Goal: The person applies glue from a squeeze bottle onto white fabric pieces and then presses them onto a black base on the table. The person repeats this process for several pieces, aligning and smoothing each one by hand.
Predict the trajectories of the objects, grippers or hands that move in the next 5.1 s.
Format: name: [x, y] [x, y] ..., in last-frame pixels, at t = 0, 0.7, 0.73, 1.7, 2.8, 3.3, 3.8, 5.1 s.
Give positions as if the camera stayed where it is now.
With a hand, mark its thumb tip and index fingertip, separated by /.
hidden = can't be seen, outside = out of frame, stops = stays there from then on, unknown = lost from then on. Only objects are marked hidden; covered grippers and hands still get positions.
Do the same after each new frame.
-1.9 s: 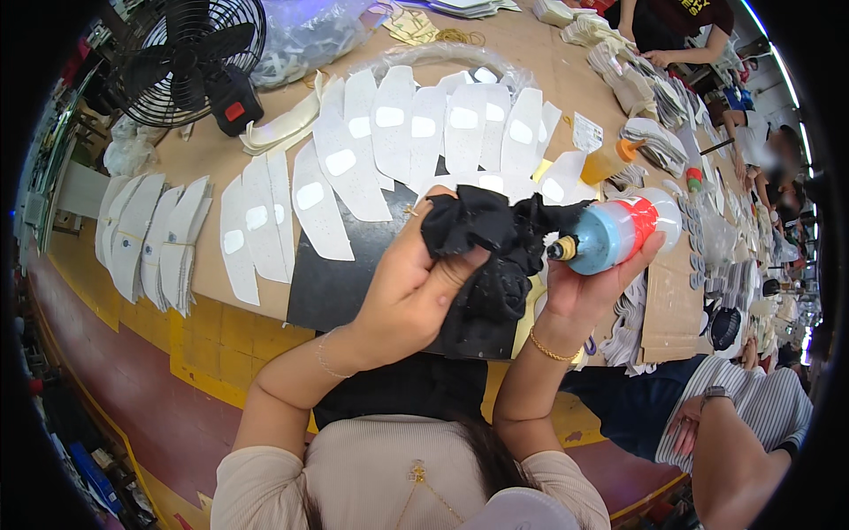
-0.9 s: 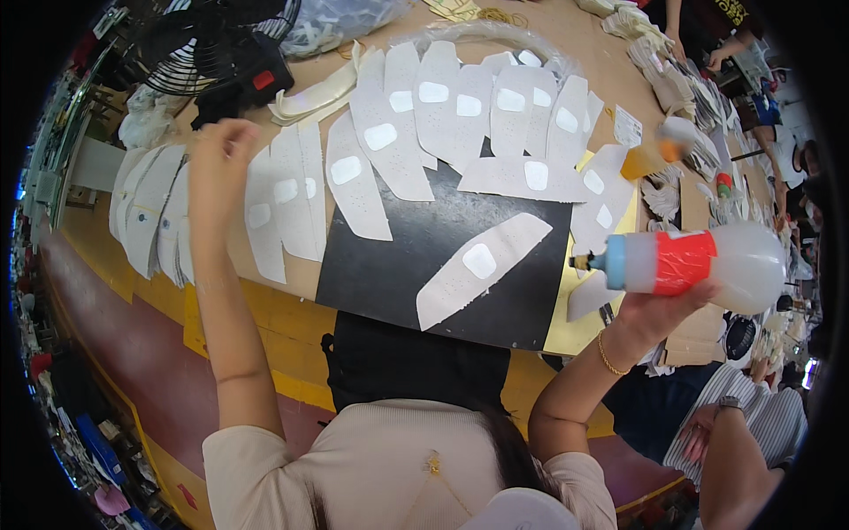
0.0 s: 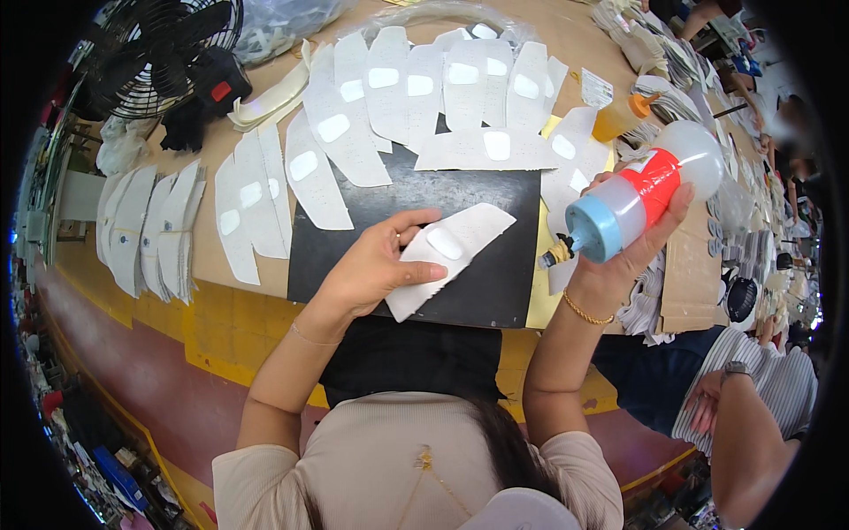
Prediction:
glue squeeze bottle with red band and blue cap: [650, 188] [631, 187] [632, 185] [623, 162] [651, 167] [653, 171] [632, 185] [615, 19]
white fabric piece with patch: [448, 252] [463, 255] [464, 254] [466, 263] [472, 230] [471, 232] [471, 256] [470, 242]
left hand: [448, 276]/[438, 213] [469, 282]/[478, 226] [469, 282]/[478, 226] [482, 250]/[500, 212] [472, 245]/[481, 188] [471, 243]/[478, 182] [482, 255]/[497, 199] [444, 246]/[448, 190]
right hand: [693, 192]/[644, 161] [585, 213]/[599, 166] [584, 215]/[599, 166] [546, 195]/[582, 144] [588, 181]/[619, 145] [611, 194]/[634, 151] [563, 214]/[590, 166] [634, 58]/[627, 38]

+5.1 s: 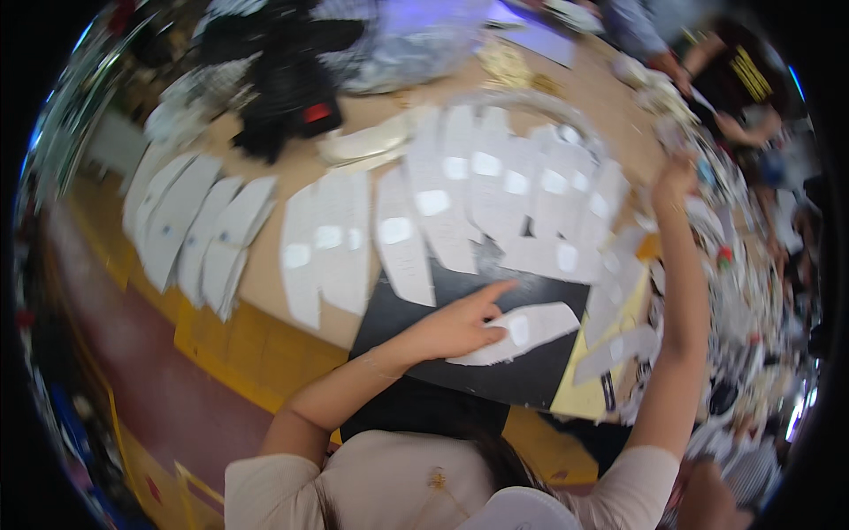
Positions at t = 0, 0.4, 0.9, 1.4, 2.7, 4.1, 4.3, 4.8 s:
glue squeeze bottle with red band and blue cap: [677, 139] [681, 139] [677, 199] stops
white fabric piece with patch: [520, 333] [524, 330] [508, 324] [497, 323] [481, 328] [502, 327] [504, 324] [492, 334]
stack of cream strips: [367, 139] [367, 139] [367, 139] [392, 135] [448, 181] [570, 318] [587, 314] [612, 311]
left hand: [502, 335]/[514, 284] [494, 329]/[511, 260] [480, 313]/[514, 274] [373, 165]/[379, 146] [415, 176]/[424, 158] [467, 355]/[487, 324] [498, 370]/[519, 326] [513, 359]/[537, 321]
right hand: [683, 180]/[681, 160] [682, 177]/[680, 151] [606, 315]/[622, 279] [520, 358]/[525, 333] [510, 333]/[516, 307] [624, 341]/[619, 336] [636, 342]/[633, 336] [652, 346]/[651, 339]

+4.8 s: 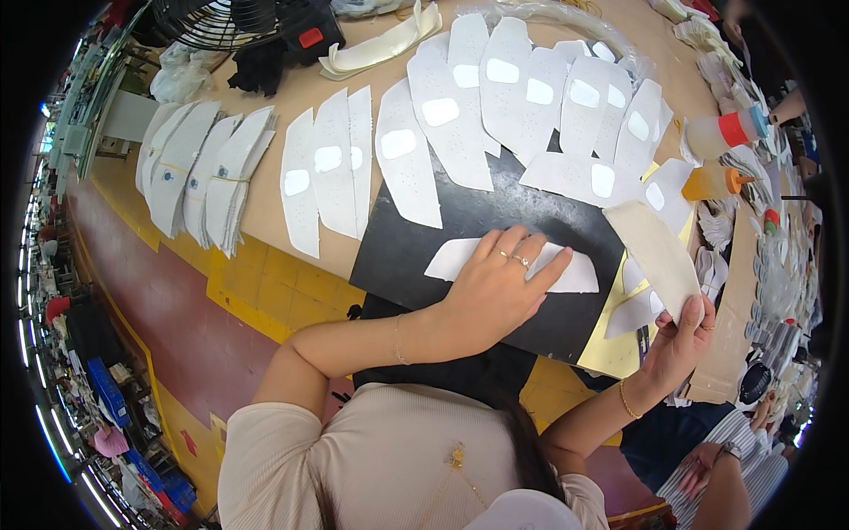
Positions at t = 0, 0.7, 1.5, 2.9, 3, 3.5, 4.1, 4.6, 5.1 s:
white fabric piece with patch: [515, 265] [514, 303] stops
stack of cream strips: [657, 253] [705, 262] [577, 261] [561, 232] [563, 232] [560, 232] [583, 231] [565, 229] [569, 229]
white fabric piece with patch: [588, 179] [588, 181] [553, 218] [553, 218] [553, 218] [553, 218] [553, 218] [553, 218] [554, 230]
left hand: [539, 298]/[567, 253] [588, 260]/[608, 196] [508, 238]/[502, 203] [504, 218]/[482, 227] [503, 218]/[482, 227] [505, 218]/[482, 226] [527, 267]/[544, 213] [510, 283]/[532, 219] [506, 241]/[514, 195]
right hand: [699, 303]/[698, 294] [723, 324]/[721, 314] [639, 278]/[634, 275] [618, 249]/[616, 260] [619, 250]/[616, 260] [616, 250]/[614, 259] [547, 266]/[571, 213] unknown

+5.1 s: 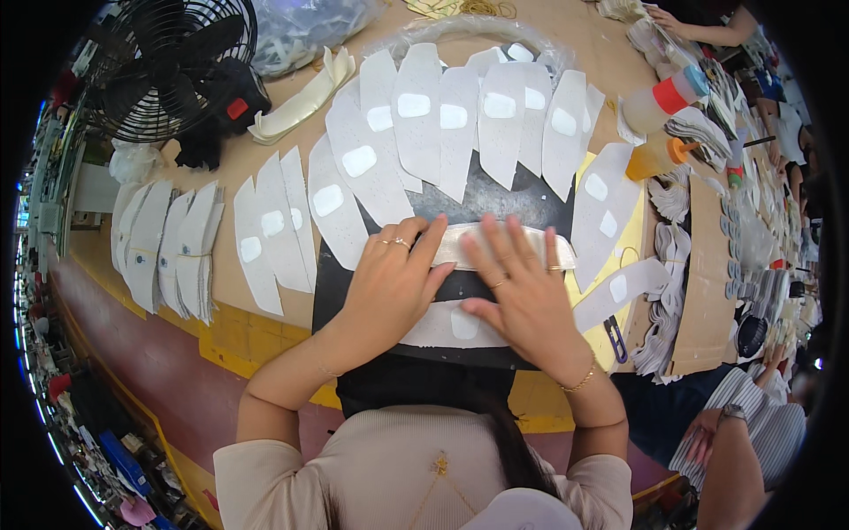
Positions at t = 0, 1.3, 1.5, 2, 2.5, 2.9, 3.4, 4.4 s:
stack of cream strips: [497, 248] [519, 260] [521, 261] [640, 307] [635, 286] [632, 279] [633, 287] [618, 318]
white fabric piece with patch: [494, 245] [474, 298] [493, 271] [275, 192] [192, 238] stops
white fabric piece with patch: [336, 205] [336, 205] [336, 205] [336, 205] [336, 205] [336, 205] [338, 208] [482, 261]
left hand: [443, 270]/[439, 226] [477, 289]/[472, 235] [476, 294]/[471, 234] [212, 267]/[204, 243] [263, 261]/[253, 254] [346, 192]/[314, 182] [330, 219]/[308, 233] [449, 243]/[439, 214]
right hand: [470, 304]/[478, 237] [496, 308]/[507, 306] [521, 303]/[533, 306] [702, 354]/[691, 320] [674, 338]/[700, 264] [659, 333]/[697, 257] [656, 334]/[689, 264] [632, 311]/[677, 266]

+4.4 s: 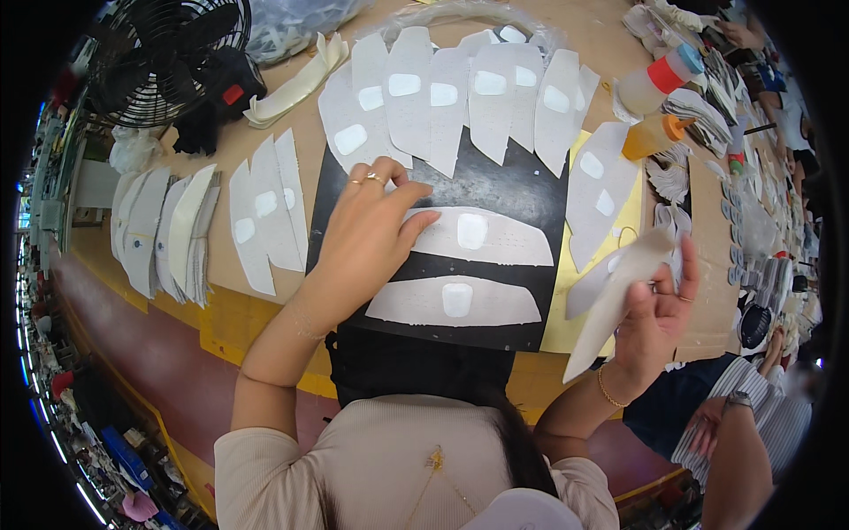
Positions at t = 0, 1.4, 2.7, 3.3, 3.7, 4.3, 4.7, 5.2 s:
stack of cream strips: [616, 294] [468, 240] [458, 232] [454, 234] [468, 235] [492, 234] [486, 240] [513, 270]
white fabric piece with patch: [471, 233] [454, 199] [454, 199] [454, 199] [461, 230] [468, 257] [448, 286] [449, 254]
left hand: [437, 216]/[428, 188] [402, 234]/[390, 246] [422, 258]/[431, 217] [403, 295]/[386, 234] [410, 246]/[394, 221] [448, 284]/[447, 283] [444, 281]/[446, 279] [430, 254]/[435, 237]

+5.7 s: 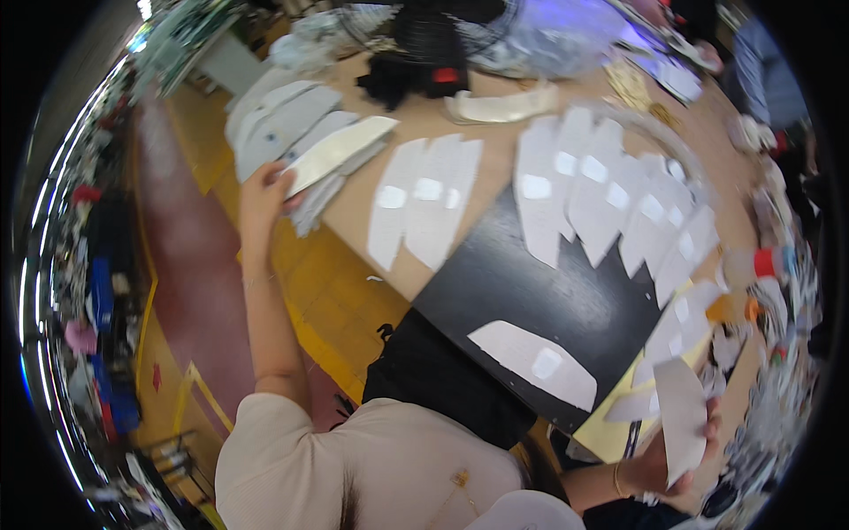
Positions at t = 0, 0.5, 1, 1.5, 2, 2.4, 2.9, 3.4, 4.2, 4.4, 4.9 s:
stack of cream strips: [682, 415] [669, 404] [674, 407] [683, 415] [672, 409] [622, 384] [588, 339] [585, 328] [578, 329] [584, 328] [597, 326]
white fabric piece with patch: [593, 178] [593, 178] [591, 172] [693, 255] [594, 310] [593, 313] [593, 313] [593, 313] [593, 313] [593, 313] hidden
left hand: [290, 172]/[284, 169] [583, 191]/[570, 156] [587, 155]/[592, 130] [710, 228]/[737, 197] [601, 303]/[631, 293] [619, 333]/[641, 301] [554, 304]/[537, 310] [548, 299]/[525, 306] unknown
right hand: [687, 490]/[702, 439] [682, 420]/[714, 406] [688, 415]/[699, 403] [697, 425]/[707, 412] [688, 414]/[703, 401] [631, 389]/[658, 356] [627, 371]/[623, 378] [628, 355]/[625, 365] [627, 355]/[626, 364] [625, 356]/[625, 364] [583, 353]/[618, 317]

